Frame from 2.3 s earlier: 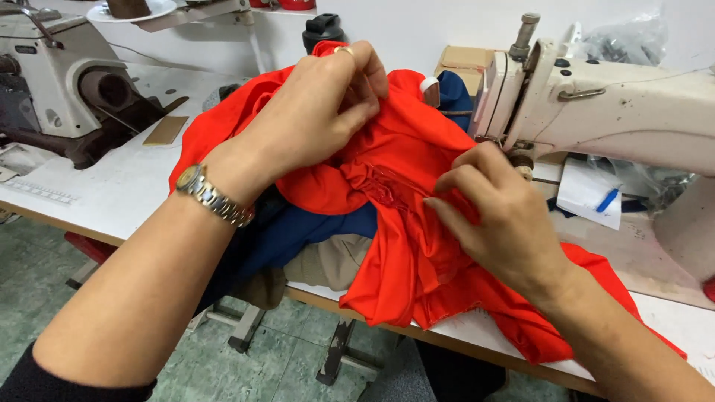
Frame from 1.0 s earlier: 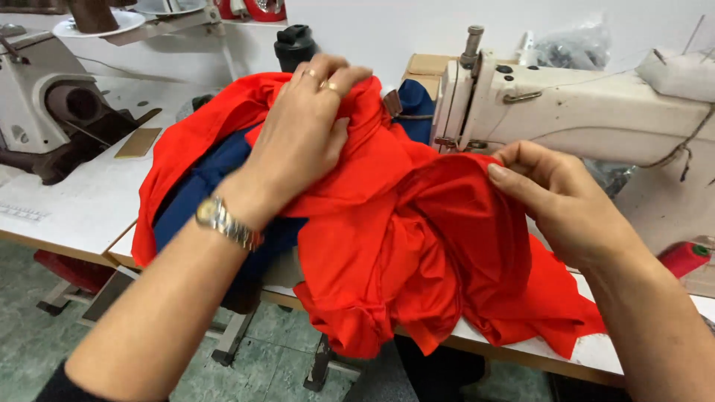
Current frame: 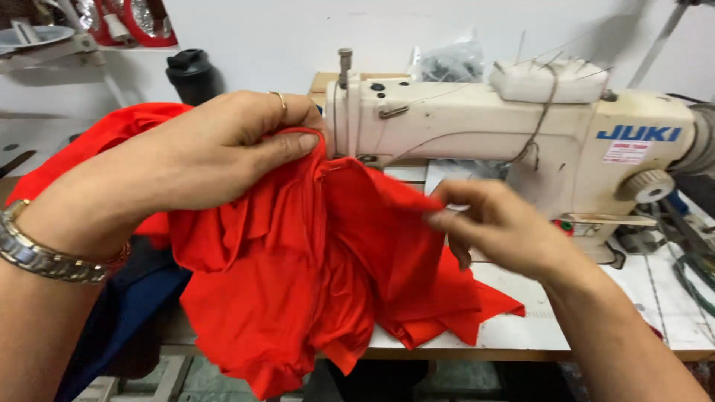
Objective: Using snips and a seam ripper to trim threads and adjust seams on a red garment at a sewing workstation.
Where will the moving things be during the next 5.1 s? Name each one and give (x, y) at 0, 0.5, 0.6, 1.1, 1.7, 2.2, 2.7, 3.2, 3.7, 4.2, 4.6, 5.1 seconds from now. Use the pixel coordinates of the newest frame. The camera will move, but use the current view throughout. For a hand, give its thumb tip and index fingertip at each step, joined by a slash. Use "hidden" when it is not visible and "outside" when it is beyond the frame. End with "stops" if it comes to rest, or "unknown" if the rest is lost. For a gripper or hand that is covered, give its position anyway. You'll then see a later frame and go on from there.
red garment: (313, 246) (302, 258) (305, 263) (301, 270) (294, 266) (301, 267) (300, 276) (306, 270) (310, 274) (308, 243) (298, 239) (302, 249)
left hand: (318, 141)/(314, 170) (339, 220)/(361, 229) (337, 220)/(360, 232) (324, 227)/(345, 244) (321, 230)/(338, 249) (315, 237)/(342, 255) (314, 191)/(357, 143) (343, 198)/(366, 201) (395, 226)/(377, 224) (294, 97)/(307, 129) (216, 70)/(219, 108) (330, 151)/(341, 124)
right hand: (430, 220)/(434, 225) (446, 206)/(437, 197) (448, 208)/(433, 198) (394, 247)/(394, 242) (375, 265)/(382, 234) (426, 220)/(415, 214) (359, 198)/(330, 200) (402, 279)/(403, 219) (410, 184)/(389, 183) (371, 317)/(361, 296) (389, 254)/(396, 232) (345, 126)/(332, 102)

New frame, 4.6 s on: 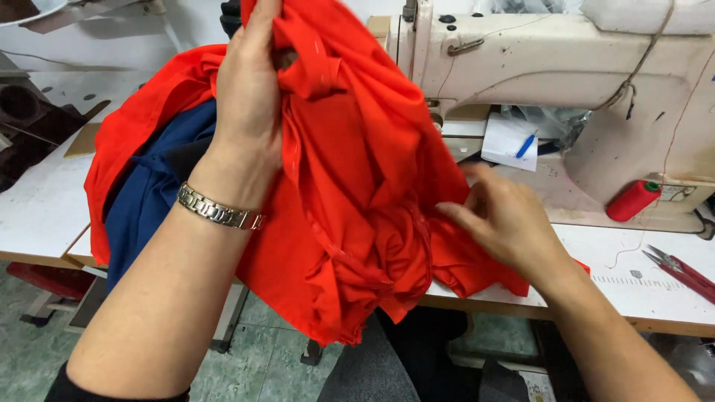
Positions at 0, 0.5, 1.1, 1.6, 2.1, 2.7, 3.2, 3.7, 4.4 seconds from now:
red garment: (357, 184) (367, 190) (359, 181) (325, 172) (331, 178) (357, 201) (348, 201) (379, 194) (381, 205)
left hand: outside/(289, 36) (403, 84)/(416, 54) (402, 73)/(405, 58) outside outside (243, 149)/(198, 121) (257, 149)/(238, 99) (305, 133)/(277, 90) (333, 140)/(349, 135)
right hand: (446, 207)/(455, 186) (426, 52)/(412, 24) (453, 78)/(445, 99) (381, 301)/(385, 232) (482, 190)/(476, 176) (526, 227)/(516, 195) (455, 201)/(453, 207) (525, 202)/(525, 214) (539, 203)/(535, 216)

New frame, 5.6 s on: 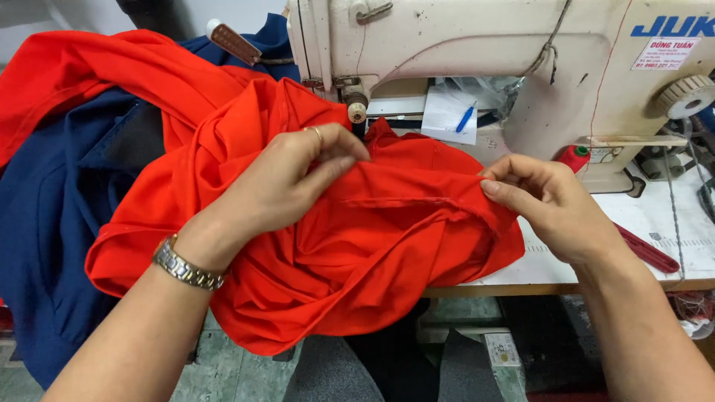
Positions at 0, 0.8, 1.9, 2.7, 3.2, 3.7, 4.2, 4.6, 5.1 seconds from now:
red garment: (313, 218) (323, 228) (302, 199) (317, 187) (312, 194) (327, 204) stops
left hand: (350, 161)/(368, 164) (351, 205)/(350, 211) (185, 86)/(174, 55) (123, 60)/(118, 42) (361, 340)/(340, 303) (253, 194)/(259, 171) (450, 265)/(461, 239) (444, 245)/(450, 225) (433, 217)/(422, 207)
right hand: (483, 184)/(476, 191) (437, 181)/(436, 193) (502, 162)/(504, 170) (476, 174)/(484, 187) (473, 170)/(481, 185) (480, 169)/(486, 183) (480, 165)/(483, 180) (479, 170)/(486, 185) (476, 171)/(482, 186)

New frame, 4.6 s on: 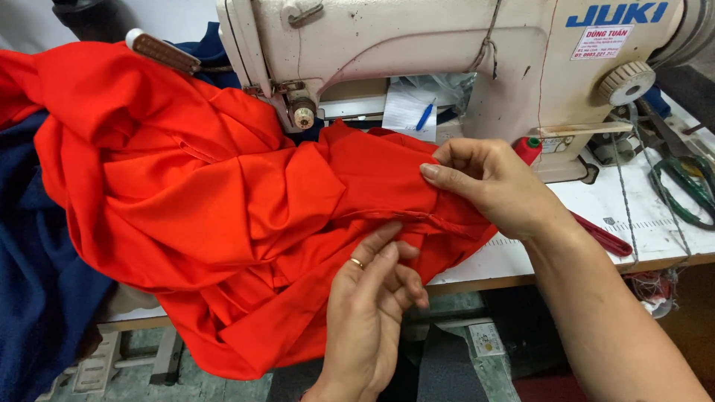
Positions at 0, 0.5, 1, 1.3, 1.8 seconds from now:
red garment: (268, 212) (268, 214) (271, 208) (264, 203) (251, 198)
left hand: (391, 249)/(399, 227) (376, 222)/(367, 212) (399, 204)/(388, 176) (380, 193)/(362, 152) (373, 197)/(354, 153)
right hand: (423, 170)/(431, 185) (417, 172)/(424, 187) (416, 158)/(424, 174) (450, 158)/(447, 156) (411, 193)/(409, 199)

